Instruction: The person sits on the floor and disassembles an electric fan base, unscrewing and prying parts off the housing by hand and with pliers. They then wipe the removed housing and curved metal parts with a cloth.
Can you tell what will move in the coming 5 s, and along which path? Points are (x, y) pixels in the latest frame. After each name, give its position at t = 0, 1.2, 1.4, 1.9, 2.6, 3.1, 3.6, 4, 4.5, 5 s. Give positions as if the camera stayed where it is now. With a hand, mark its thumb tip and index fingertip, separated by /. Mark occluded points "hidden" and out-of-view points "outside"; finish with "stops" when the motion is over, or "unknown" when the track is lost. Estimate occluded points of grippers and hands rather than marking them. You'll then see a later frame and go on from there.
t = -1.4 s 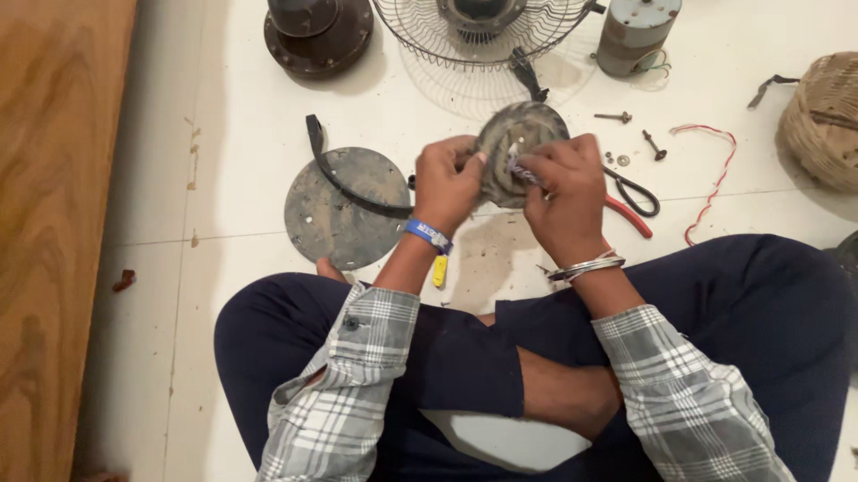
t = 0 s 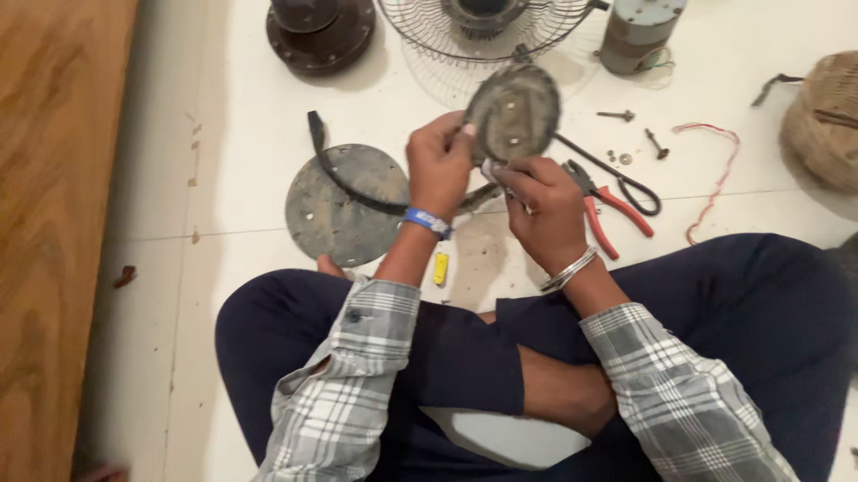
small round dusty metal cover: (513, 115) (513, 118) (511, 117) (493, 97) (536, 129) (701, 211) outside hidden hidden hidden
light purple cloth: (493, 174) (525, 178) (554, 145) (503, 195) (517, 212) (517, 212) (517, 212) (503, 215) (510, 205) (556, 156)
curved black metal bracket: (472, 201) (472, 201) (472, 201) (472, 201) (472, 201) (472, 201) (465, 196) (463, 202) (475, 174) (514, 200)
left hand: (472, 129)/(478, 122) (474, 123)/(477, 110) (473, 121)/(475, 110) (449, 108)/(453, 95) (486, 128)/(493, 120) (457, 120)/(465, 115) (437, 193)/(437, 180) (432, 205)/(434, 196) (453, 180)/(456, 178) (501, 208)/(505, 204)
right hand: (514, 186)/(500, 167) (523, 178)/(516, 162) (552, 149)/(546, 130) (508, 193)/(494, 181) (581, 141)/(574, 154) outside (852, 197)/(847, 184) (503, 229)/(514, 183) (510, 210)/(514, 199) (544, 159)/(546, 150)

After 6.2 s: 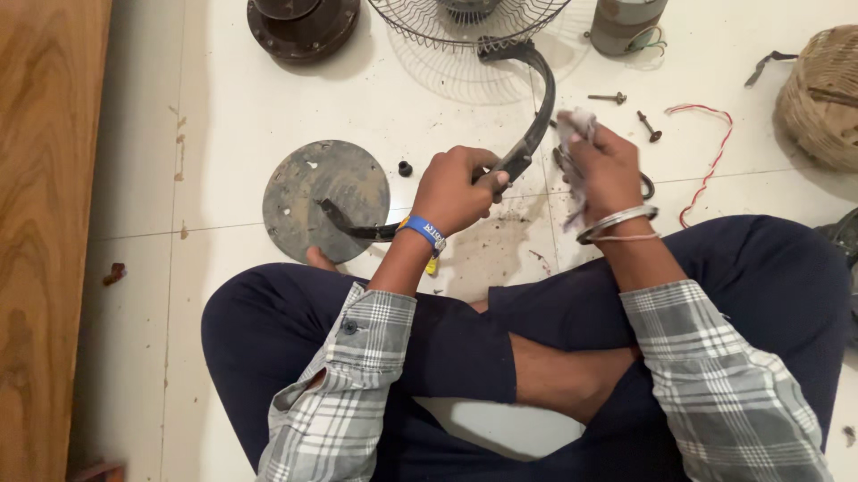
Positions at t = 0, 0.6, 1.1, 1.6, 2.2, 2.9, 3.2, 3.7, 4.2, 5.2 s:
light purple cloth: (574, 158) (545, 195) (557, 192) (511, 222) (506, 207) (509, 203) (504, 209) (528, 171) (501, 186) (824, 153)
curved black metal bracket: (507, 167) (503, 181) (492, 181) (482, 205) (470, 185) (473, 196) (477, 218) (491, 209) stops
small metal bolt: hidden hidden hidden hidden hidden (462, 184) (440, 154) (494, 163) hidden hidden
left hand: (506, 176)/(502, 184) (500, 150)/(513, 149) (485, 165)/(486, 165) (471, 185)/(471, 185) (446, 148)/(444, 157) (467, 183)/(455, 197) (431, 144)/(434, 157) (476, 149)/(485, 157) (489, 140)/(500, 158) (485, 114)/(505, 134)
right hand: (570, 140)/(558, 115) (527, 160)/(535, 167) (535, 161)/(527, 171) (481, 211)/(490, 219) (478, 197)/(483, 178) (478, 195)/(482, 183) (475, 215)/(499, 200) (496, 167)/(498, 155) (513, 190)/(495, 156) (766, 160)/(774, 136)

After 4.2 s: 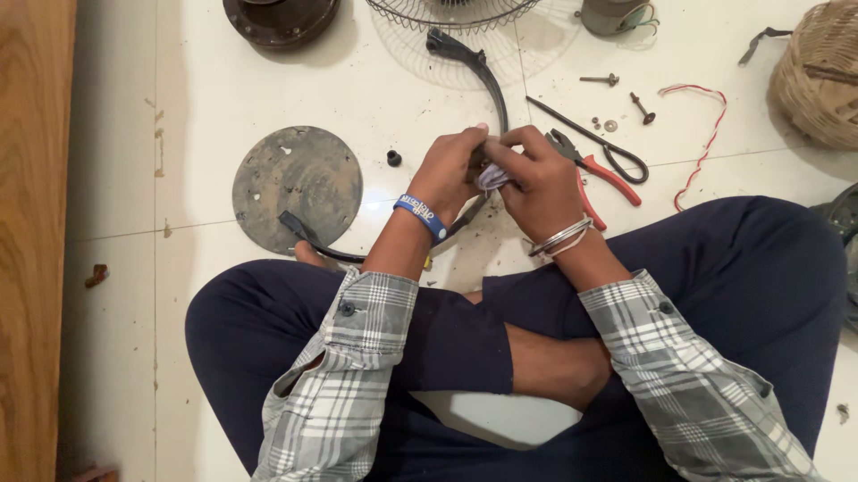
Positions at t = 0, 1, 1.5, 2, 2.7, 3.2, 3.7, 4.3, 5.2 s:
light purple cloth: (493, 174) (814, 132) (775, 158) (738, 183) (569, 192) (453, 151) (485, 186) (570, 167) (423, 177)
curved black metal bracket: (477, 204) (477, 204) (477, 204) (485, 190) hidden hidden (355, 37) (290, 61) (301, 86)
left hand: (480, 127)/(492, 146) (475, 101)/(496, 120) (492, 139)/(484, 151) (486, 199)/(483, 186) (470, 104)/(493, 89) (441, 71)/(462, 42) (381, 45)/(402, 17) (261, 45)/(288, 11) (263, 64)/(337, 91)
right hand: (505, 177)/(486, 143) (757, 140)/(764, 116) (802, 148)/(816, 130) (721, 144)/(713, 140) (570, 158)/(569, 125) (471, 174)/(459, 160) (516, 180)/(511, 162) (592, 159)/(591, 146) (449, 183)/(437, 161)

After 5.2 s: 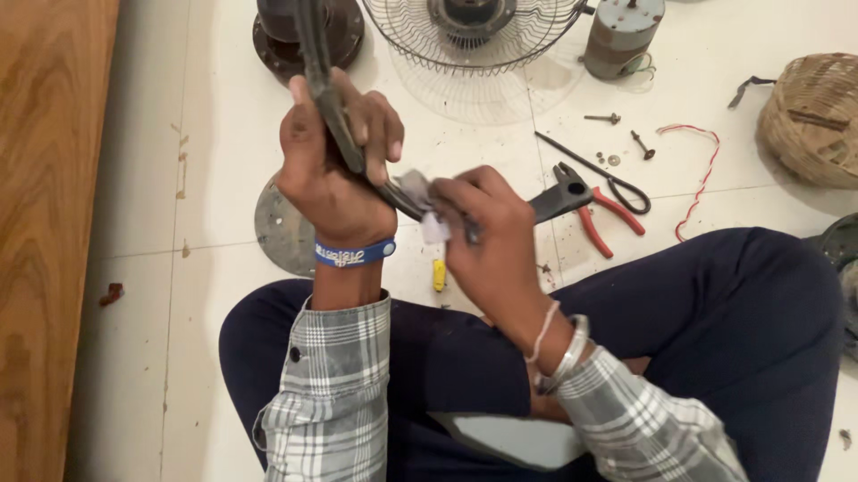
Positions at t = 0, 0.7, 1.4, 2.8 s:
light purple cloth: (426, 204) (507, 187) (426, 135) (564, 39)
curved black metal bracket: (335, 120) (323, 125) (381, 123) (426, 90)
left hand: (282, 96)/(350, 121) (259, 81)/(339, 136) (331, 82)/(385, 96) (441, 76)/(421, 67)
right hand: (451, 210)/(440, 188) (545, 191)/(536, 176) (431, 117)/(423, 97) outside

